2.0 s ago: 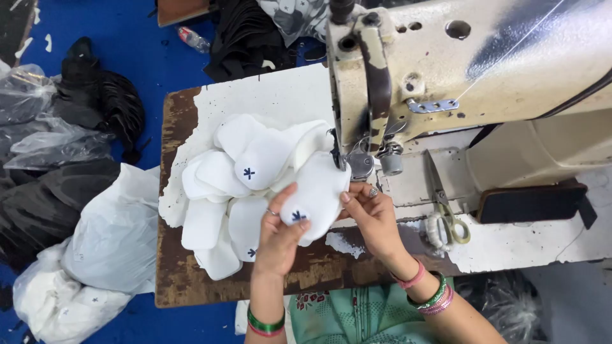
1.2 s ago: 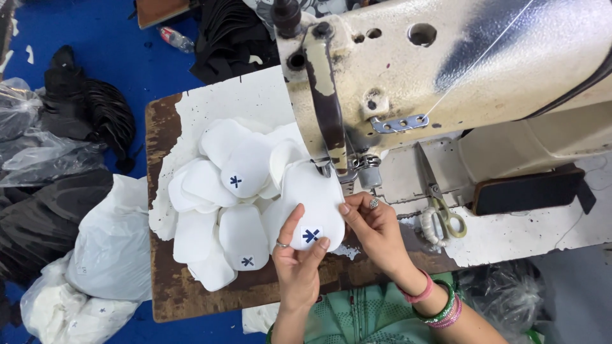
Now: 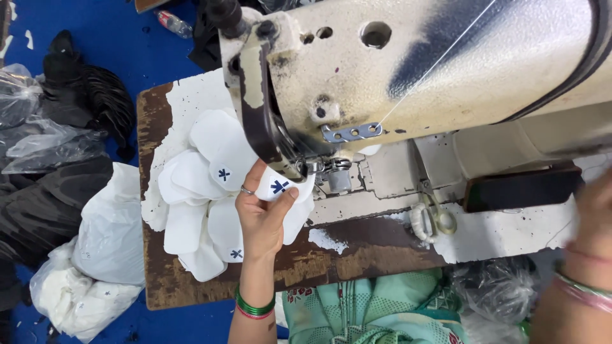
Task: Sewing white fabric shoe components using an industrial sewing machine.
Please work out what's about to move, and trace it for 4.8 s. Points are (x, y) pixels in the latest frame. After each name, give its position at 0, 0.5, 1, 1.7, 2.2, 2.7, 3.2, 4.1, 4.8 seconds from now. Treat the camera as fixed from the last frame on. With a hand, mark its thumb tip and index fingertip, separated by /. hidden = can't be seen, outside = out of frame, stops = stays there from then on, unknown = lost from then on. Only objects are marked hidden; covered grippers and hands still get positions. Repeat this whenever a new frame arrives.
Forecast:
white fabric shoe tongue with blue star: (297, 218) (297, 218) (290, 218) (301, 225) (358, 275) (350, 253) (354, 279) (353, 240) (320, 206)
left hand: (293, 190)/(270, 156) (291, 187)/(270, 158) (283, 220)/(253, 187) (296, 236)/(296, 225) (348, 244)/(336, 229) (343, 245)/(327, 238) (342, 273)/(335, 248) (334, 213)/(333, 199) (300, 171)/(277, 144)

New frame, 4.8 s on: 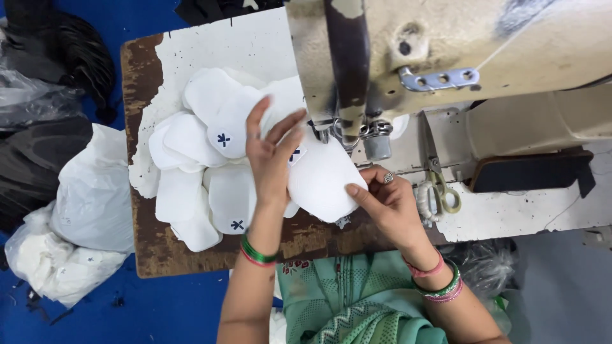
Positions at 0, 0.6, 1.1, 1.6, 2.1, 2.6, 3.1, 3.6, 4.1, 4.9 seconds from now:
white fabric shoe tongue with blue star: (325, 178) (306, 169) (311, 157) (305, 144) (297, 131) (301, 166) (301, 164) (307, 154) (290, 154) (305, 174)
left hand: (307, 139)/(281, 108) (322, 179)/(306, 153) (326, 186)/(310, 144) (321, 167)/(304, 126) (321, 153)/(294, 115) (314, 184)/(305, 157) (318, 176)/(298, 148) (309, 169)/(281, 141) (279, 165)/(242, 133) (304, 192)/(286, 158)
right hand: (350, 189)/(348, 186) (591, 147)/(596, 136) (525, 182)/(527, 165) (336, 169)/(330, 168) (344, 169)/(333, 165) (336, 174)/(334, 180) (334, 181)/(334, 181) (336, 172)/(334, 180) (336, 163)/(331, 168) (335, 185)/(331, 180)

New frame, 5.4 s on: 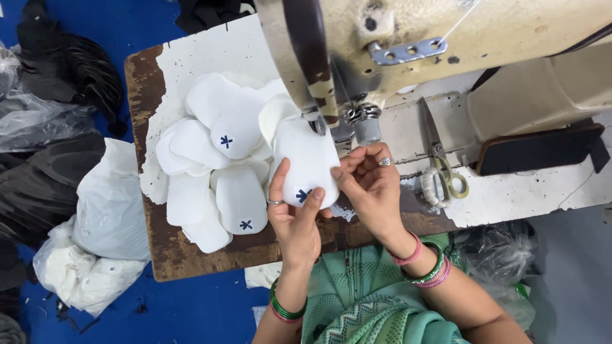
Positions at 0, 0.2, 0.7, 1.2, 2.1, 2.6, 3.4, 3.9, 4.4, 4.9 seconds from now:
white fabric shoe tongue with blue star: (305, 162) (302, 158) (291, 145) (277, 132) (285, 117) stops
white fabric shoe tongue with blue star: (298, 187) (298, 187) (298, 187) (298, 187) (320, 191) (376, 178) (370, 226) (363, 210) (368, 196) (369, 202)
left hand: (318, 191)/(287, 161) (313, 184)/(284, 156) (300, 157)/(272, 127) (290, 139)/(255, 105) (302, 201)/(279, 174) (276, 300)/(270, 281) (356, 211)/(341, 175) (348, 217)/(338, 189) (335, 198)/(329, 175) (329, 203)/(330, 183)
right hand: (337, 171)/(355, 158) (336, 166)/(353, 153) (448, 127)/(453, 111) (589, 132)/(604, 123) (396, 141)/(390, 133) (398, 177)/(392, 147) (393, 209)/(408, 198) (393, 204)/(399, 193) (398, 180)/(396, 160) (388, 180)/(386, 162)

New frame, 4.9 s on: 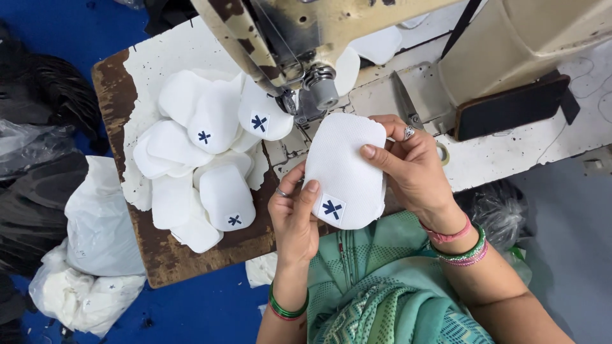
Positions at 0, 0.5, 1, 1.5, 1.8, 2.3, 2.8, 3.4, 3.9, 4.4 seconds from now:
white fabric shoe tongue with blue star: (346, 172) (333, 183) (353, 174) (351, 185) (343, 190) (338, 204) (357, 200) (322, 169) (297, 146) (277, 145)
left hand: (312, 183)/(311, 164) (310, 198)/(304, 176) (328, 205)/(324, 191) (325, 197)/(320, 189) (323, 214)/(280, 171) (323, 213)/(305, 184) (324, 190)/(317, 171) (301, 140)/(297, 127) (279, 109)/(261, 93) (297, 166)/(282, 142)
right hand: (366, 151)/(362, 133) (347, 167)/(345, 150) (380, 157)/(378, 152) (380, 161)/(381, 152) (375, 166)/(384, 161) (383, 192)/(386, 182) (398, 192)/(400, 166) (361, 175)/(363, 172) (326, 157)/(337, 147) (331, 171)/(324, 151)

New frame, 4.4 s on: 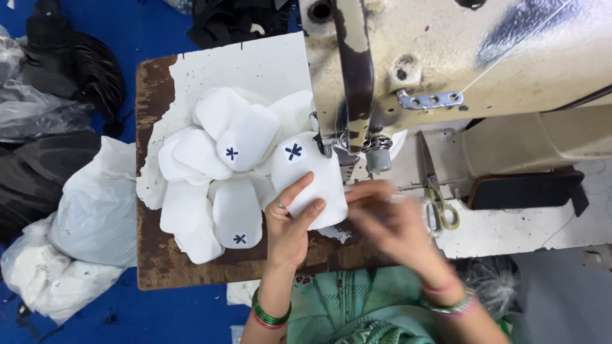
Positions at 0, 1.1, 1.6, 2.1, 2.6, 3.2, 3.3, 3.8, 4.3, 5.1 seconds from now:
white fabric shoe tongue with blue star: (309, 180) (310, 173) (312, 169) (309, 167) (306, 163) (299, 142) (300, 142) (292, 143) (288, 171) (294, 175)
left hand: (323, 203)/(312, 177) (328, 198)/(317, 169) (329, 193)/(319, 164) (325, 192)/(314, 162) (319, 188)/(308, 157) (318, 173)/(305, 134) (318, 171)/(305, 133) (314, 166)/(292, 133) (322, 192)/(303, 164) (289, 193)/(258, 159)

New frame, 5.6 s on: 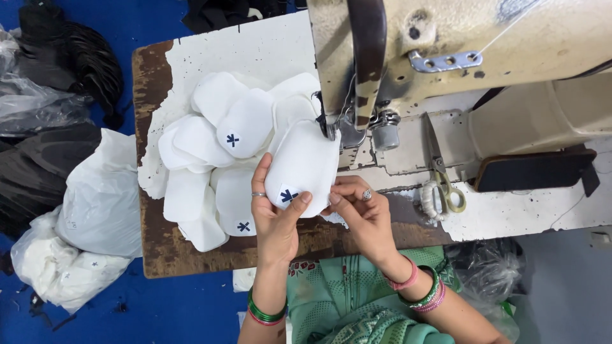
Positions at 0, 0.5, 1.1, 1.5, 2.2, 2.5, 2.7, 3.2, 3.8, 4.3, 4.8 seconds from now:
white fabric shoe tongue with blue star: (302, 169) (306, 169) (308, 168) (307, 154) (307, 145) (298, 140) (290, 138) (295, 133) (314, 120) stops
white fabric shoe tongue with blue star: (245, 124) (245, 124) (245, 124) (245, 124) (245, 124) (245, 124) (245, 124) (245, 124) (245, 124) (241, 127) (321, 226)
left hand: (310, 195)/(272, 157) (312, 193)/(278, 156) (322, 196)/(277, 161) (324, 183)/(274, 148) (328, 161)/(297, 125) (323, 153)/(293, 117) (318, 145)/(294, 112) (325, 144)/(293, 109) (229, 142)/(237, 130) (252, 143)/(202, 111) (301, 214)/(299, 197)
right hand: (335, 198)/(328, 192) (335, 196)/(328, 190) (338, 190)/(343, 166) (341, 176)/(340, 162) (348, 164)/(357, 148) (399, 152)/(403, 141) (592, 138)/(597, 133) outside/(610, 142) (373, 138)/(373, 123) (397, 83)/(399, 66) (355, 226)/(365, 184)

